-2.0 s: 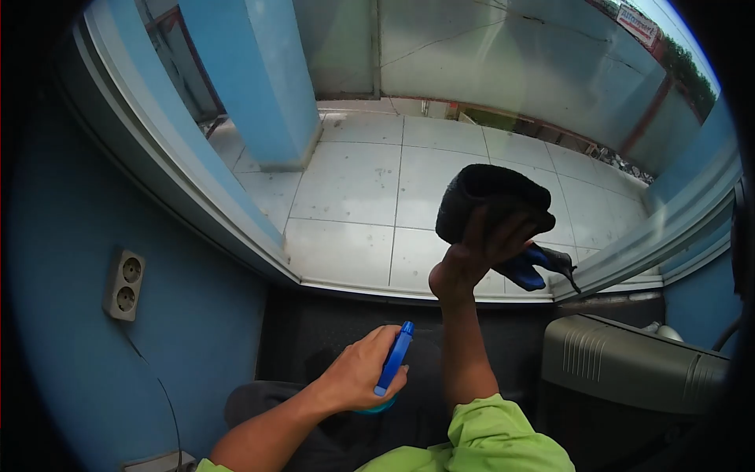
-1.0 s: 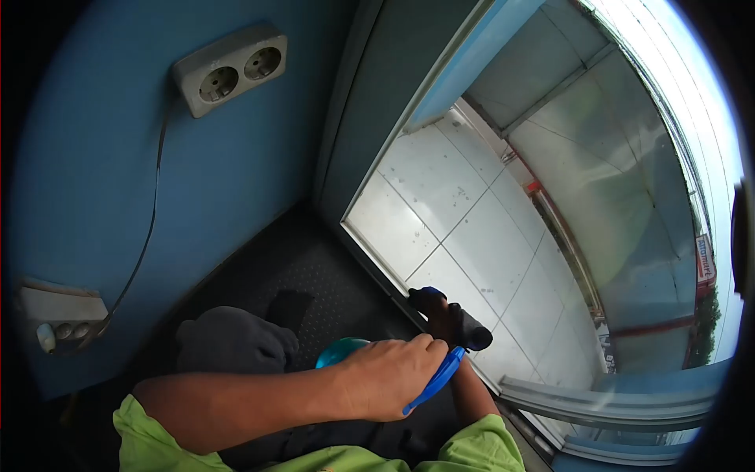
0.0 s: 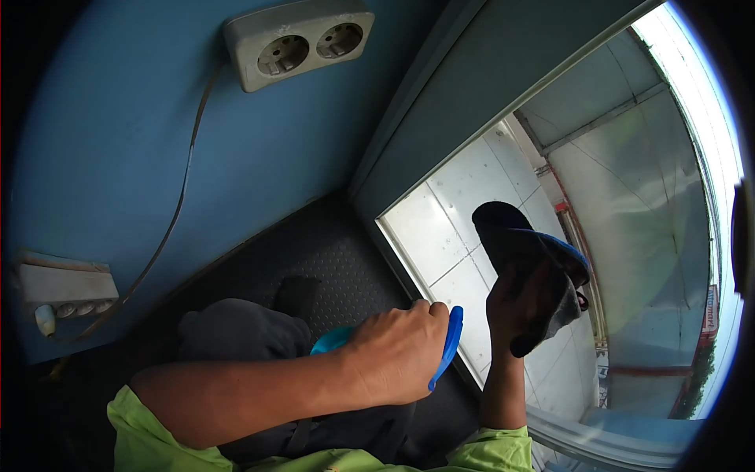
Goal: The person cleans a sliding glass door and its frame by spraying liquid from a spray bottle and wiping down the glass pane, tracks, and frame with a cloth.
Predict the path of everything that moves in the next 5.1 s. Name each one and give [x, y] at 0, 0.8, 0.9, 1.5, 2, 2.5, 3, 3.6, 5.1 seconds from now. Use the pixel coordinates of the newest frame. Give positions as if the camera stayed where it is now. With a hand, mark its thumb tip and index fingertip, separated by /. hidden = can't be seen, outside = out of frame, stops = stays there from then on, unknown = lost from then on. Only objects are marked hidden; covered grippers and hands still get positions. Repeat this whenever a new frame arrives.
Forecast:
blue spray bottle: [380, 352] [371, 334] [371, 339] [372, 338] [368, 345] [429, 376] [459, 387] [470, 411] [479, 393]
dark gray and blue cloth: [533, 269] [431, 260] [412, 274] [411, 238] [391, 253] [441, 328] [453, 356] [479, 401] [528, 399]
left hand: [418, 371]/[422, 321] [416, 350]/[422, 304] [415, 355]/[420, 310] [421, 345]/[423, 300] [417, 352]/[420, 312] [437, 375]/[451, 346] [468, 386]/[482, 368] [467, 418]/[483, 401] [502, 407]/[530, 386]
right hand: [502, 269]/[523, 255] [416, 254]/[418, 239] [404, 264]/[404, 255] [397, 226]/[399, 209] [381, 252]/[381, 237] [420, 318]/[433, 302] [448, 366]/[460, 350] [473, 403]/[490, 398] [527, 402]/[545, 405]

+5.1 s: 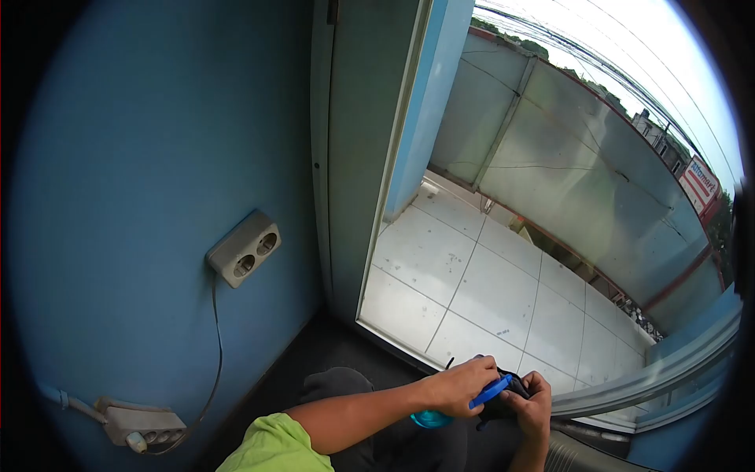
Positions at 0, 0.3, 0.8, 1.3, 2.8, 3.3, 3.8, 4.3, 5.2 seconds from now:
blue spray bottle: [455, 405] [448, 394] outside hidden hidden hidden hidden hidden hidden
dark gray and blue cloth: [500, 393] [473, 377] [368, 358] outside hidden hidden hidden hidden hidden
left hand: [479, 407]/[496, 384] [465, 392]/[482, 367] outside/[384, 404] unknown
right hand: [501, 396]/[522, 391] [480, 379]/[484, 371] [457, 351]/[476, 298] outside unknown

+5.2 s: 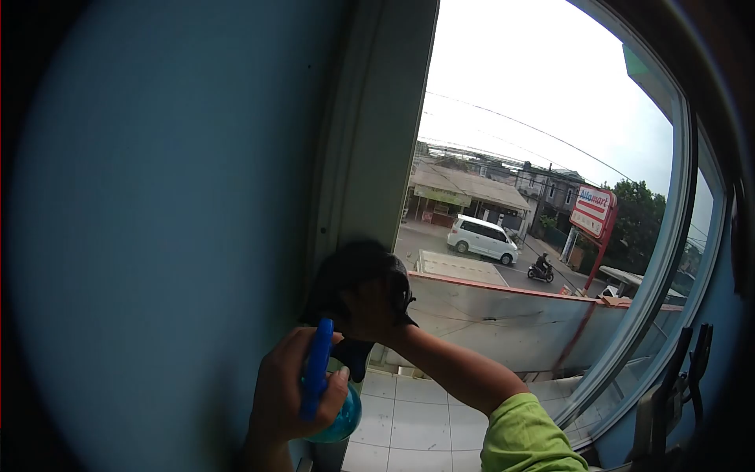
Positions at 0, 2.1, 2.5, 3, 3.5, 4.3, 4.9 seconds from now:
blue spray bottle: [327, 393] hidden [382, 320] [368, 417] [372, 466] outside outside
dark gray and blue cloth: [359, 295] outside [396, 103] [386, 136] [371, 334] [366, 381] [376, 382]
left hand: [339, 375]/[329, 338] [370, 313]/[362, 292] [395, 320]/[389, 286] [381, 409]/[368, 380] [385, 451]/[374, 435] [366, 471]/[355, 455] outside/[359, 457]
right hand: [327, 310]/[336, 280] outside [386, 90]/[395, 55] [376, 129]/[375, 101] [361, 346]/[355, 333] [346, 389]/[351, 365] [357, 390]/[355, 376]

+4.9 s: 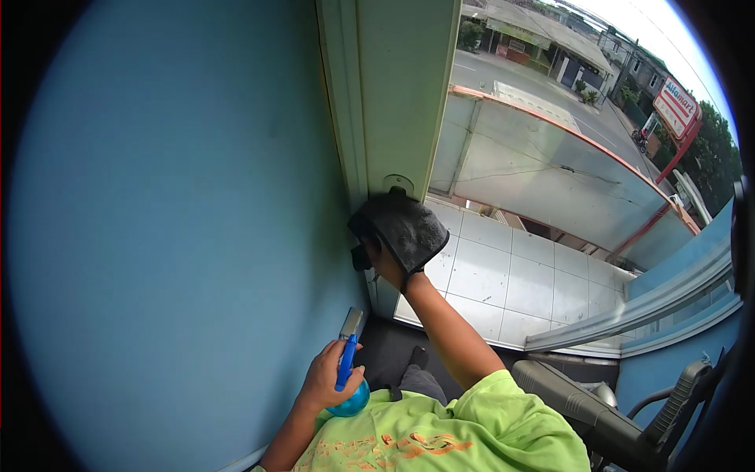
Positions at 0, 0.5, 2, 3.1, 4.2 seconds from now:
blue spray bottle: [347, 382] [341, 384] [389, 344] [381, 344] [378, 344]
dark gray and blue cloth: [399, 234] [409, 281] [382, 270] [386, 300] [380, 298]
left hand: [363, 371]/[357, 347] [356, 373]/[351, 353] [390, 336]/[384, 328] [381, 335]/[374, 329] [383, 336]/[374, 329]
right hand: [372, 244]/[370, 224] [404, 294]/[401, 278] [383, 263]/[374, 260] [373, 302]/[367, 298] [370, 297]/[375, 295]

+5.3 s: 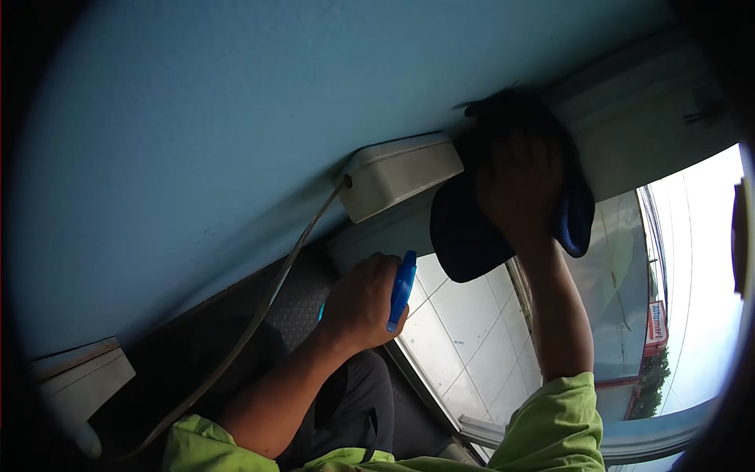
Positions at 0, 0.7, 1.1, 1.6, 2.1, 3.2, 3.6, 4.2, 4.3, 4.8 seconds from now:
blue spray bottle: [368, 307] [368, 311] [348, 320] [341, 322] [333, 347] [336, 357] [344, 385] [417, 396] [417, 399] [449, 432]
dark gray and blue cloth: [513, 186] [557, 170] [385, 246] [409, 249] [385, 248] [305, 331] [350, 289] [371, 315] [383, 339] [407, 369]
left hand: [399, 298]/[399, 269] [399, 305]/[398, 277] [381, 310]/[375, 283] [373, 313]/[365, 282] [367, 347]/[362, 312] [350, 343]/[351, 315] [355, 377]/[359, 352] [425, 393]/[437, 379] [425, 395]/[436, 382] [455, 426]/[463, 415]
right hand: [490, 161]/[500, 141] [549, 126]/[572, 110] [366, 258]/[364, 245] [386, 235]/[387, 212] [372, 251]/[368, 243] [306, 323]/[296, 319] [353, 273]/[353, 273] [382, 310]/[379, 306] [396, 338]/[397, 336] [425, 392]/[417, 374]

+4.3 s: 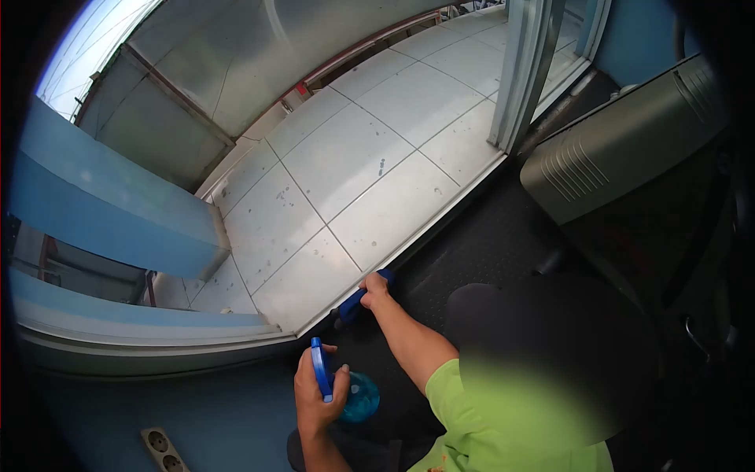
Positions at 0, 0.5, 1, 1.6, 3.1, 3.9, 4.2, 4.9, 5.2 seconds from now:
blue spray bottle: [343, 387] [407, 341] [473, 262] [434, 333] [452, 267] [453, 278] [464, 263] [460, 289] [461, 317]
dark gray and blue cloth: [363, 295] [404, 256] [463, 209] [498, 177] [408, 253] [497, 170] [499, 169] [552, 81] [568, 31]
left hand: [345, 370]/[329, 353] [406, 321]/[391, 300] [476, 253]/[467, 232] [440, 319]/[428, 300] [461, 265]/[461, 242] [462, 277]/[459, 257] [472, 263]/[467, 245] [461, 288]/[466, 255] [463, 313]/[468, 275]
right hand: [361, 281]/[361, 276] [437, 225]/[417, 231] [479, 188]/[467, 201] [507, 170]/[497, 175] [415, 240]/[411, 242] [500, 162]/[499, 159] [504, 157]/[499, 160] [548, 84]/[551, 72] [566, 25]/[564, 17]

